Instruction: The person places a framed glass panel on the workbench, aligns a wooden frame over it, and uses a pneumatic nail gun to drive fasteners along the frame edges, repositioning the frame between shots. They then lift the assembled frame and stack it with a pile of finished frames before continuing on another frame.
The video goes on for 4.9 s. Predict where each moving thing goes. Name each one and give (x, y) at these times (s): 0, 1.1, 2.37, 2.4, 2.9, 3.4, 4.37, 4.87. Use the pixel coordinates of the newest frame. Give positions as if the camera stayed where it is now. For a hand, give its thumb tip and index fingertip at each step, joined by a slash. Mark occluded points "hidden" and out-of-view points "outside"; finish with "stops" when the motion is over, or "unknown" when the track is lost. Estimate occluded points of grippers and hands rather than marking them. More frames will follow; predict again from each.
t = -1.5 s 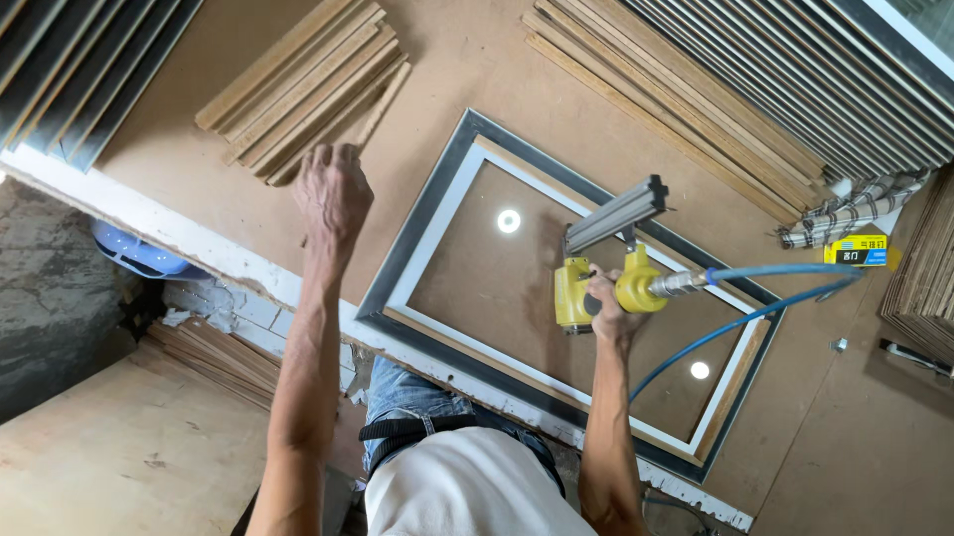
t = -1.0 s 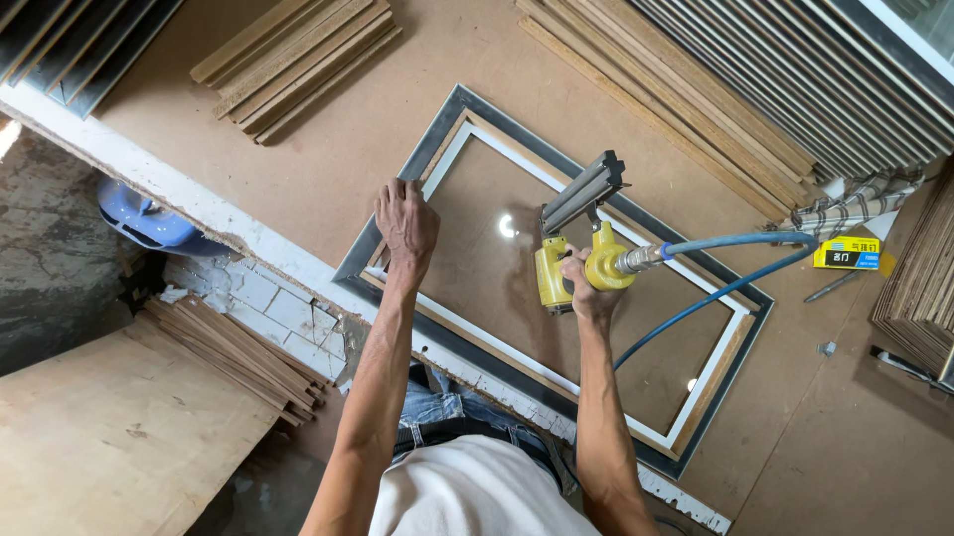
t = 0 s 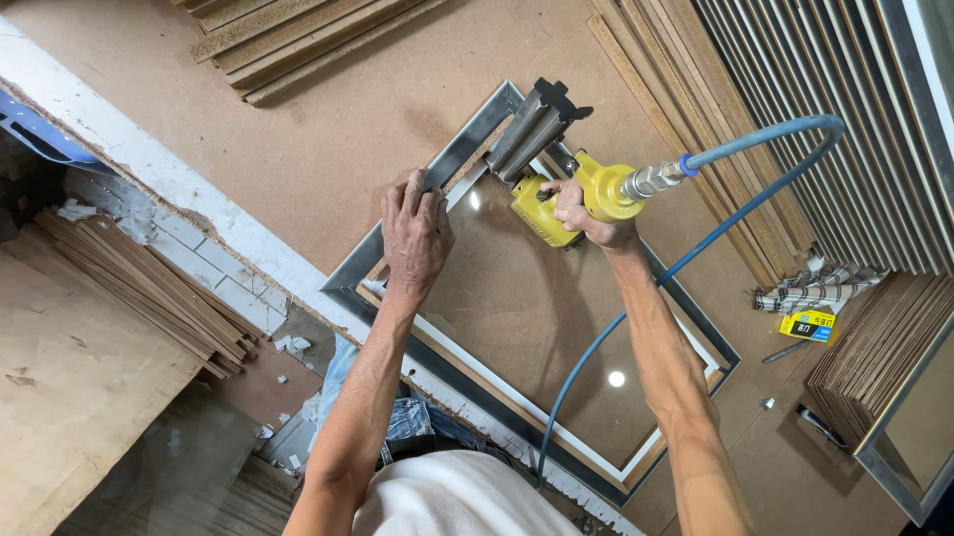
yellow pneumatic nail gun: (563, 173) (475, 263) outside outside (676, 523) stops
gray framed glass panel: (534, 298) (534, 298) (508, 292) (509, 292) (572, 282) outside outside hidden
short wooden strip: (435, 191) (438, 196) (398, 163) (396, 165) (458, 132) outside outside hidden
left hand: (438, 203)/(435, 192) (397, 248)/(389, 234) (372, 211)/(364, 172) (374, 209)/(366, 170) (421, 201)/(437, 133) outside outside outside
right hand: (562, 210)/(573, 219) (491, 291)/(501, 300) outside outside (537, 467)/(528, 454) (611, 89)/(664, 37) outside (794, 216)/(797, 206)

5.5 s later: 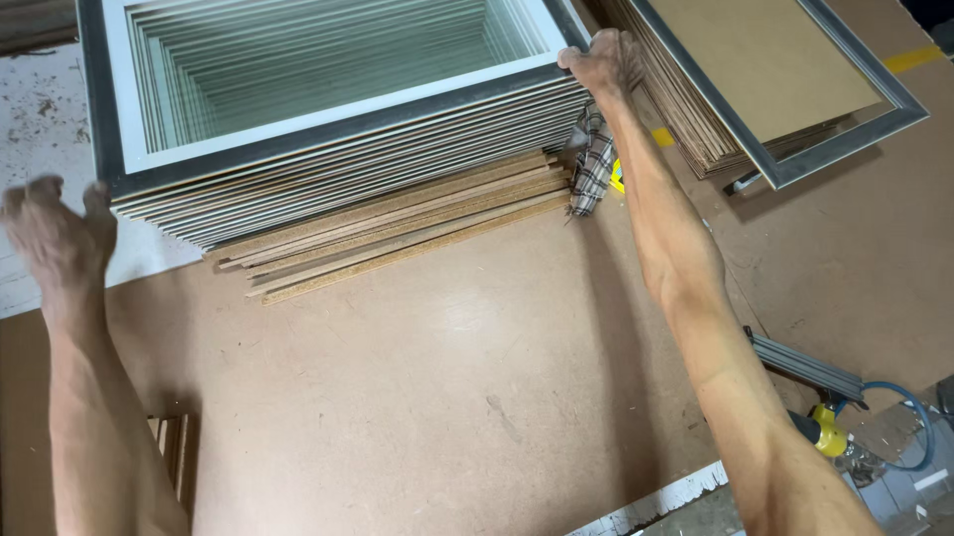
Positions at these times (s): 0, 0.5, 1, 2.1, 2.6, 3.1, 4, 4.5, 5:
yellow pneumatic nail gun: (805, 399) (805, 399) (805, 399) (783, 366) (759, 351) (760, 352) (656, 335) (614, 326) (592, 342)
gray framed glass panel: (335, 60) (367, 174) (453, 420) (447, 435) stops
long wooden strip: hidden hidden hidden (390, 288) (432, 349) (433, 351) (425, 355) (415, 364) (419, 360)
left hand: (102, 182)/(70, 165) (134, 302)/(112, 311) (274, 535)/outside (365, 295)/(365, 291) (404, 361)/(407, 349) (427, 355)/(420, 346) (512, 327)/(509, 320) stops
right hand: (551, 41)/(579, 54) (628, 209)/(632, 195) (669, 441)/(674, 413) (813, 367)/(820, 374) (757, 357)/(764, 357) (755, 360)/(770, 355) (669, 361)/(674, 351) (624, 349)/(630, 345) (603, 371)/(609, 375)

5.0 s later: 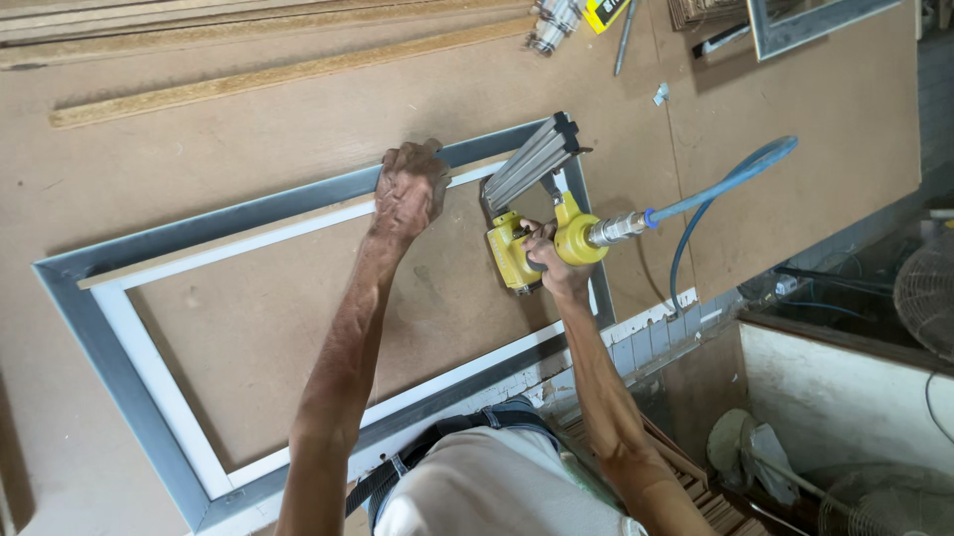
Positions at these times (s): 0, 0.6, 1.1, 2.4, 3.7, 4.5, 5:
yellow pneumatic nail gun: (540, 213) (465, 223) (440, 241) (310, 279) (261, 258) (235, 249) (141, 274)
long wooden strip: (320, 214) (328, 206) (333, 197) (348, 203) (329, 186) stops
short wooden strip: hidden hidden hidden hidden outside (165, 339) (180, 349)
left hand: (444, 182)/(442, 172) (373, 194)/(370, 188) (350, 198)/(342, 181) (203, 251)/(193, 224) (1, 406)/outside (164, 362)/(145, 363) (175, 361)/(157, 362)
right hand: (535, 241)/(542, 246) (472, 250)/(478, 245) (446, 262)/(453, 255) (343, 301)/(348, 284) (272, 266)/(274, 249) (285, 258)/(292, 255) (213, 271)/(219, 269)

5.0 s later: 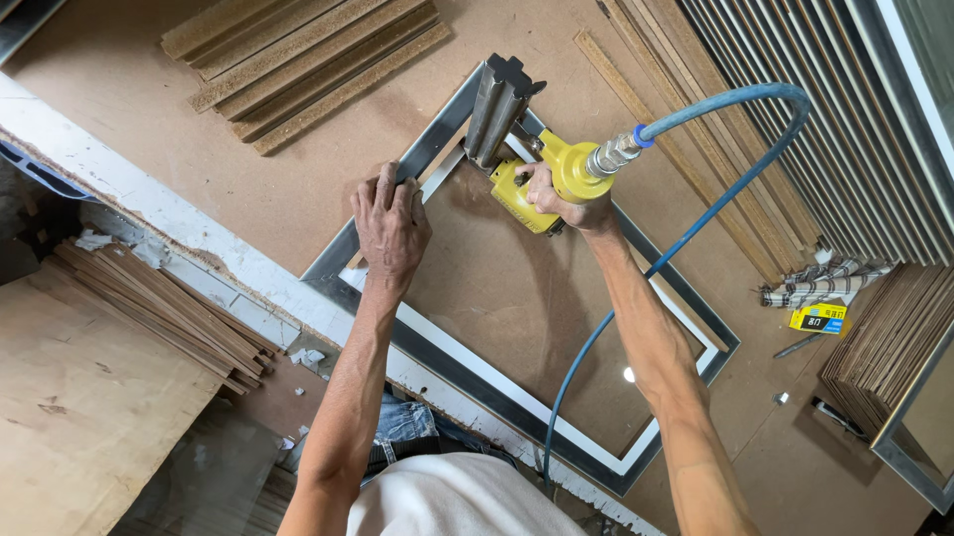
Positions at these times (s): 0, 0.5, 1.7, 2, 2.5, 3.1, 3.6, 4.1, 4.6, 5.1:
yellow pneumatic nail gun: (534, 156) (534, 164) (497, 270) (591, 340) outside outside outside (665, 496) (664, 508) (671, 474)
gray framed glass panel: (522, 283) (522, 283) (522, 283) (539, 290) (647, 263) (627, 354) (559, 328) stops
long wooden strip: (614, 235) (614, 235) (614, 235) (612, 227) (777, 287) (579, 450) (505, 417) stops
short wooden strip: (410, 189) (412, 190) (416, 180) (415, 163) (579, 297) (783, 463) (690, 435) stops
long wooden strip: (677, 156) (677, 156) (677, 156) (677, 156) (677, 156) (677, 156) (676, 174) (616, 193) (564, 250) (560, 246)
left hand: (416, 194)/(410, 182) (415, 193)/(412, 182) (382, 228)/(374, 216) (395, 196)/(383, 155) (679, 145)/(734, 47) (796, 453)/(790, 445) (712, 250)/(740, 251) (643, 214)/(658, 207) (582, 266)/(598, 263) (608, 296)/(618, 285)
right hand: (538, 194)/(546, 199) (536, 206)/(541, 204) (507, 305)/(513, 304) (582, 372)/(592, 365) outside outside outside (639, 514)/(644, 529) (642, 525)/outside (646, 488)/(648, 498)

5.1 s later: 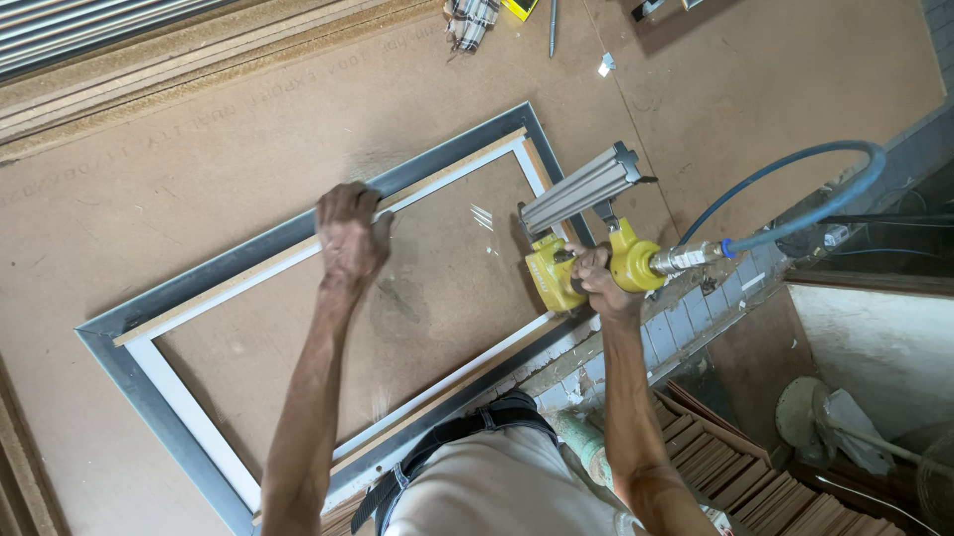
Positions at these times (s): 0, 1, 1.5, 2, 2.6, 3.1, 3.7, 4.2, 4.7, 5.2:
yellow pneumatic nail gun: (587, 238) (536, 184) (502, 207) (436, 226) (375, 259) (309, 287) (344, 284) (343, 261) (295, 273) (251, 275)
long wooden strip: (322, 235) (315, 244) (319, 240) (322, 228) (319, 226) (319, 224) (315, 226) (301, 218) stops
short wooden strip: hidden hidden hidden (14, 458) (14, 458) (14, 458) (14, 458) (35, 451) (166, 426) (161, 423)
left hand: (387, 211)/(378, 197) (446, 176)/(443, 168) (426, 186)/(425, 174) (350, 218)/(348, 210) (260, 262)/(253, 249) (244, 279)/(233, 257) (210, 290)/(200, 270) (98, 409)/(85, 405) (189, 384)/(174, 378) (196, 373)/(180, 373)
right hand: (586, 271)/(596, 276) (537, 209)/(545, 208) (505, 238)/(512, 240) (443, 258)/(444, 252) (380, 291)/(381, 285) (321, 315)/(325, 300) (358, 314)/(358, 292) (359, 280)/(358, 261) (316, 293)/(313, 282) (291, 287)/(294, 282)

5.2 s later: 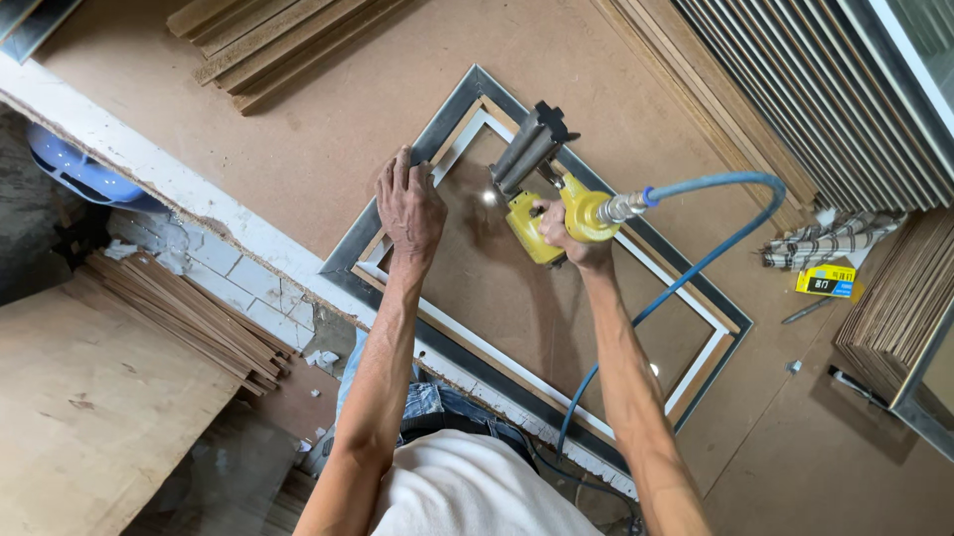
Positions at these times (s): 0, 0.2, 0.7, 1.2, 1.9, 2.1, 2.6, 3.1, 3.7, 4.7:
yellow pneumatic nail gun: (546, 194) (528, 153) (528, 149) (482, 224) (469, 225) (491, 244) (729, 486) (703, 479) stops
gray framed glass panel: (537, 272) (537, 272) (537, 272) (537, 272) (537, 272) (537, 272) (538, 290) (602, 306) outside hidden
long wooden strip: (495, 363) (495, 363) (495, 363) (495, 363) (495, 363) (495, 363) (486, 364) (537, 414) outside hidden
short wooden strip: (692, 390) (692, 390) (692, 390) (692, 390) (692, 390) (692, 390) (691, 395) (719, 428) outside hidden
long wooden strip: (611, 216) (611, 216) (611, 216) (611, 216) (611, 216) (611, 216) (604, 212) (680, 200) outside hidden
short wooden strip: (425, 179) (422, 180) (420, 177) (418, 179) (413, 183) (409, 185) (410, 174) (479, 169) hidden hidden
left hand: (428, 177)/(425, 165) (429, 180)/(428, 169) (429, 184)/(427, 174) (399, 221)/(396, 208) (401, 235)/(388, 217) (392, 229)/(386, 218) (368, 208)/(355, 173) (413, 195)/(426, 112) outside unknown
right hand: (546, 227)/(555, 228) (535, 190)/(542, 193) (539, 188)/(548, 189) (500, 258)/(501, 261) (485, 266)/(494, 267) (505, 282)/(513, 280) (738, 507)/(732, 509) (602, 479)/(572, 465) outside outside

